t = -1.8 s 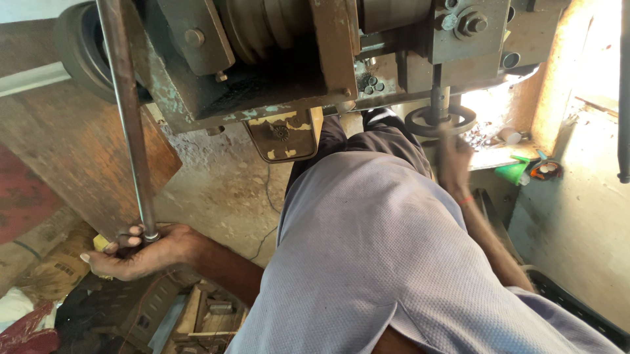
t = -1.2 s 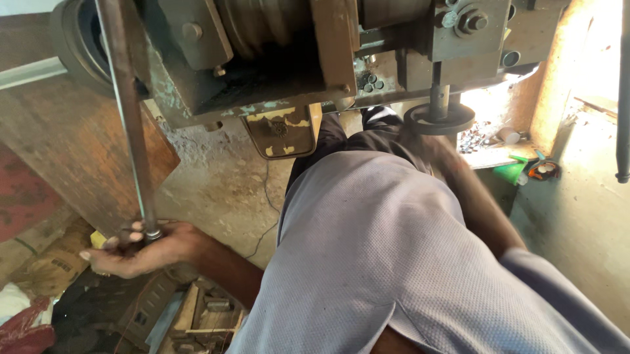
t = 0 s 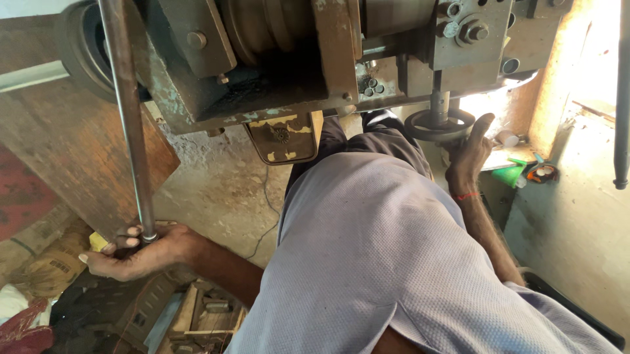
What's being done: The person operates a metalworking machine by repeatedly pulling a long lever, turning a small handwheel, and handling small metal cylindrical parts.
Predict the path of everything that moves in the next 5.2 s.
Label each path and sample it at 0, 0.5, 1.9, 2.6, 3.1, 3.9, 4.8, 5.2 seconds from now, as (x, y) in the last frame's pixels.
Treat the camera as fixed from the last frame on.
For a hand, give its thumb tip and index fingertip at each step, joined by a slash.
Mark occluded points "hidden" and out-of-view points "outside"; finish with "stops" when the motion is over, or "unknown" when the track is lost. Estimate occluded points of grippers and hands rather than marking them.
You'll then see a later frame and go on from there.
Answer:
left hand: (84, 260)/(113, 251) (87, 260)/(115, 251) (81, 261)/(113, 253) (87, 263)/(112, 251) (87, 261)/(115, 253) (103, 259)/(113, 251) (85, 261)/(112, 249) (86, 263)/(115, 250)
right hand: (494, 118)/(453, 113) (499, 117)/(464, 142) (439, 128)/(431, 124) (493, 116)/(454, 121) (426, 129)/(421, 140) (415, 131)/(415, 128) (496, 120)/(453, 127) (492, 122)/(454, 137)

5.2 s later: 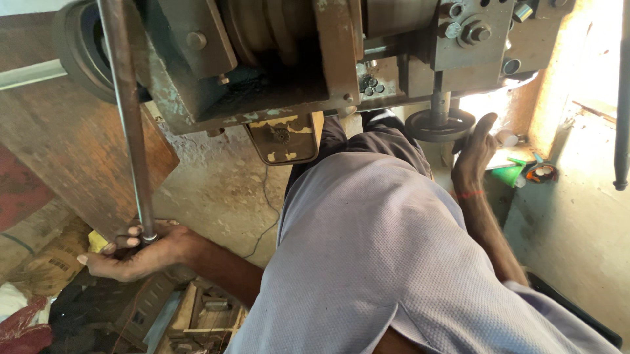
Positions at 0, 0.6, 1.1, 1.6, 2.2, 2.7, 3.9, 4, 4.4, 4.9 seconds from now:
long steel lever: (129, 111) (138, 113) (136, 108) (136, 111) (129, 109) (130, 109) (137, 96) (134, 99) (124, 97) (123, 96)
left hand: (84, 262)/(114, 249) (91, 262)/(107, 244) (91, 260)/(121, 249) (81, 262)/(112, 251) (83, 262)/(110, 249) (82, 262)/(111, 250) (107, 253)/(133, 240) (105, 253)/(131, 242) (83, 257)/(114, 250) (77, 258)/(109, 251)
right hand: (494, 124)/(455, 137) (433, 151)/(423, 153) (407, 139)/(407, 136) (422, 134)/(418, 134) (493, 119)/(454, 115) (500, 114)/(456, 131) (412, 131)/(412, 127) (400, 131)/(399, 124) (404, 124)/(411, 131) (398, 127)/(403, 139)

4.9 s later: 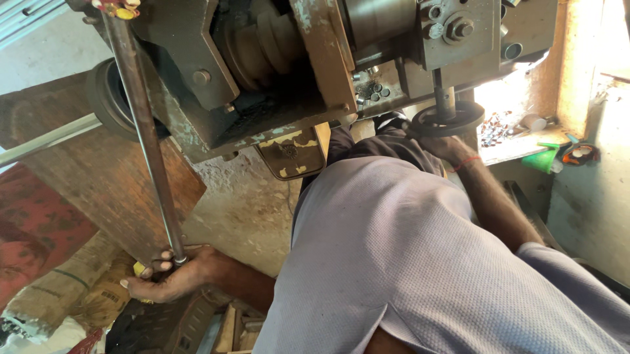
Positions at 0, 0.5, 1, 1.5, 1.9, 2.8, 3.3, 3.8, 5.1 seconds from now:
left hand: (121, 285)/(148, 276) (120, 287)/(146, 274) (125, 288)/(150, 275) (132, 290)/(149, 271) (130, 288)/(151, 271) (129, 287)/(151, 272) (126, 285)/(150, 277) (118, 287)/(142, 274) (157, 286)/(145, 269)
right hand: (406, 127)/(413, 139) (449, 118)/(440, 113) (479, 116)/(450, 143) (497, 114)/(459, 126) (509, 110)/(472, 129) (515, 106)/(487, 134) (477, 118)/(457, 138) (438, 147)/(427, 149) (413, 128)/(419, 123)

